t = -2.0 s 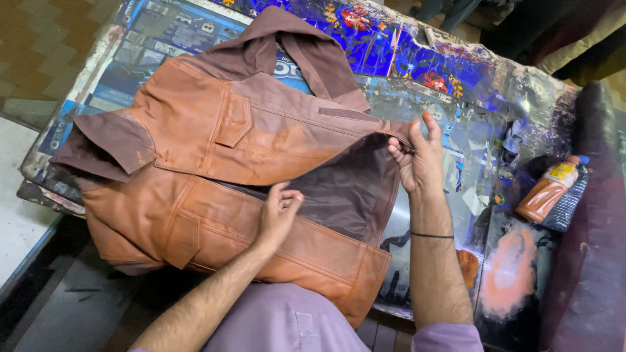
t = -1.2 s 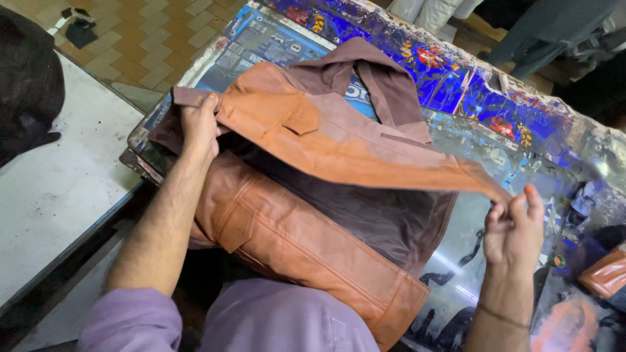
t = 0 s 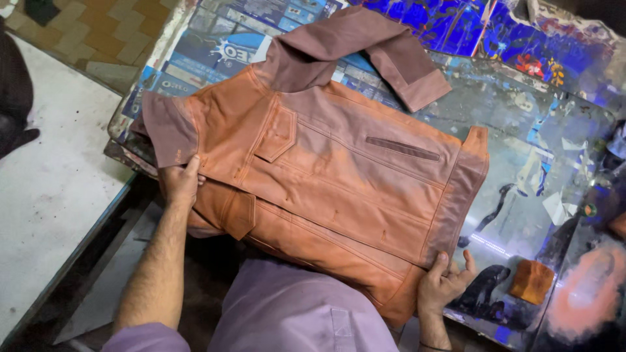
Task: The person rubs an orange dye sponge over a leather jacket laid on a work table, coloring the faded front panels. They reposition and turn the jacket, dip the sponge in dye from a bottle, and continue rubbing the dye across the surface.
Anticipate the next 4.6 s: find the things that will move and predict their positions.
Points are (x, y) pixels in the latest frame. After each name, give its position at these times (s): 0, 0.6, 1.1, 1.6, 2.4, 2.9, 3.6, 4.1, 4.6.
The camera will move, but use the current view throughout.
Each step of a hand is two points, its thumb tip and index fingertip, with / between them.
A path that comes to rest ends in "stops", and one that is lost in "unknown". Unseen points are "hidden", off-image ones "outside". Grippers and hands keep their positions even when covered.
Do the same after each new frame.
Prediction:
orange and faded mauve leather jacket: (318, 176) (319, 177) (309, 182) (316, 184) (311, 177) (309, 175) (304, 177) (306, 178) (332, 162)
left hand: (198, 152)/(192, 153) (266, 188)/(265, 177) (270, 153)/(279, 121) (301, 157)/(312, 128) (295, 156)/(301, 139) (308, 148)/(317, 111) (271, 168)/(277, 125) (293, 154)/(300, 124) (353, 206)/(367, 174)
right hand: (444, 257)/(464, 253) (452, 265)/(472, 262) (442, 285)/(464, 289) (447, 295)/(464, 295) (471, 281)/(502, 285) (405, 190)/(445, 171) (403, 190)/(440, 172) (404, 193)/(443, 175) (479, 232)/(503, 215)

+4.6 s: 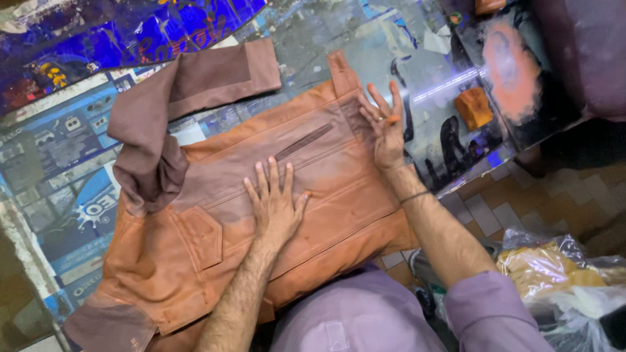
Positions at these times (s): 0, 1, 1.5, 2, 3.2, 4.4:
orange dye bottle with yellow label: (489, 6) outside outside (436, 140) (450, 250) (502, 86)
orange dye sponge: (473, 108) (473, 108) (473, 108) (473, 108) (463, 107) (567, 39)
left hand: (306, 194)/(288, 164) (372, 151)/(351, 124) (364, 147)/(346, 120) (439, 161)/(401, 126) (403, 217)/(360, 194) (476, 112)/(439, 95)
right hand: (396, 117)/(398, 85) outside outside (415, 173)/(451, 132) (447, 124)/(461, 109) (571, 50)/(572, 27)

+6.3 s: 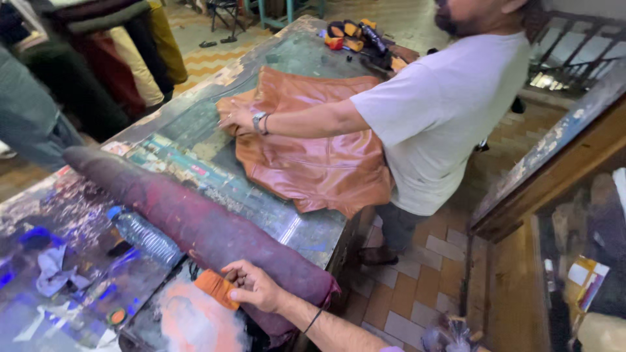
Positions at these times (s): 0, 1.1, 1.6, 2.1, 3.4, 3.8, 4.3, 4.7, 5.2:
orange dye bottle with yellow label: hidden outside outside outside (150, 335) stops
orange dye sponge: (216, 288) (232, 286) (231, 286) (232, 286) (230, 290) (227, 292) stops
left hand: (202, 331)/(169, 326) outside outside outside outside/(138, 329) outside/(139, 328) stops
right hand: (231, 295)/(223, 271) (246, 289)/(238, 265) (245, 289)/(238, 265) (246, 288)/(239, 264) (244, 293)/(236, 270) (243, 295)/(234, 272) stops

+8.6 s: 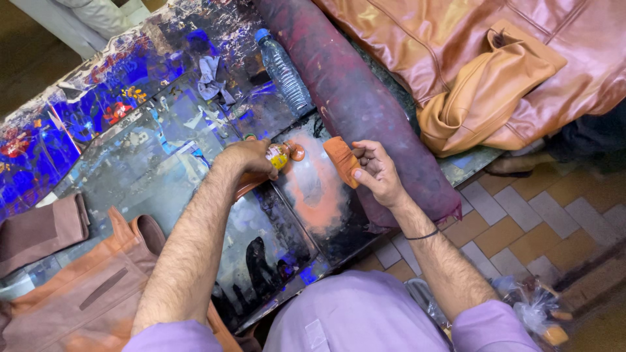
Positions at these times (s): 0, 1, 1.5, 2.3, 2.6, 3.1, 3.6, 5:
orange dye bottle with yellow label: (271, 161) (255, 176) (243, 148) (267, 86) (261, 82) stops
orange dye sponge: (342, 161) (297, 150) (325, 176) (366, 173) (327, 170) (324, 170) (333, 168) (324, 184)
left hand: (274, 181)/(269, 147) (265, 191)/(261, 152) (257, 152)/(246, 124) (279, 75)/(249, 71) (269, 101)/(231, 86) (244, 296)/(222, 286) (211, 292)/(198, 281) (206, 259)/(173, 244)
right hand: (355, 172)/(356, 144) (305, 148)/(297, 139) (341, 171)/(325, 164) (382, 174)/(367, 152) (337, 176)/(325, 154) (329, 185)/(320, 166) (338, 179)/(331, 164) (322, 178)/(318, 166)

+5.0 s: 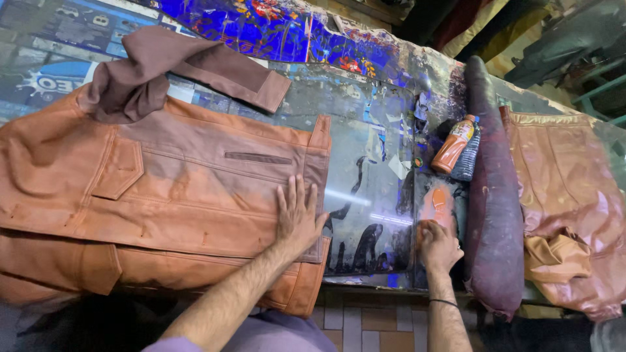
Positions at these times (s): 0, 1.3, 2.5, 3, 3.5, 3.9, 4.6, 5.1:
orange dye sponge: (426, 233) (306, 159) (304, 151) (302, 157) (312, 148) (306, 179) (316, 157) (329, 151)
left hand: (328, 213)/(313, 183) (319, 226)/(308, 202) (315, 224)/(306, 202) stops
right hand: (430, 228)/(434, 219) (311, 162)/(300, 160) (301, 155)/(294, 148) (310, 159)/(300, 153) (322, 160)/(311, 159) (321, 181)/(309, 179) (318, 156)/(314, 154) (327, 164)/(326, 157)

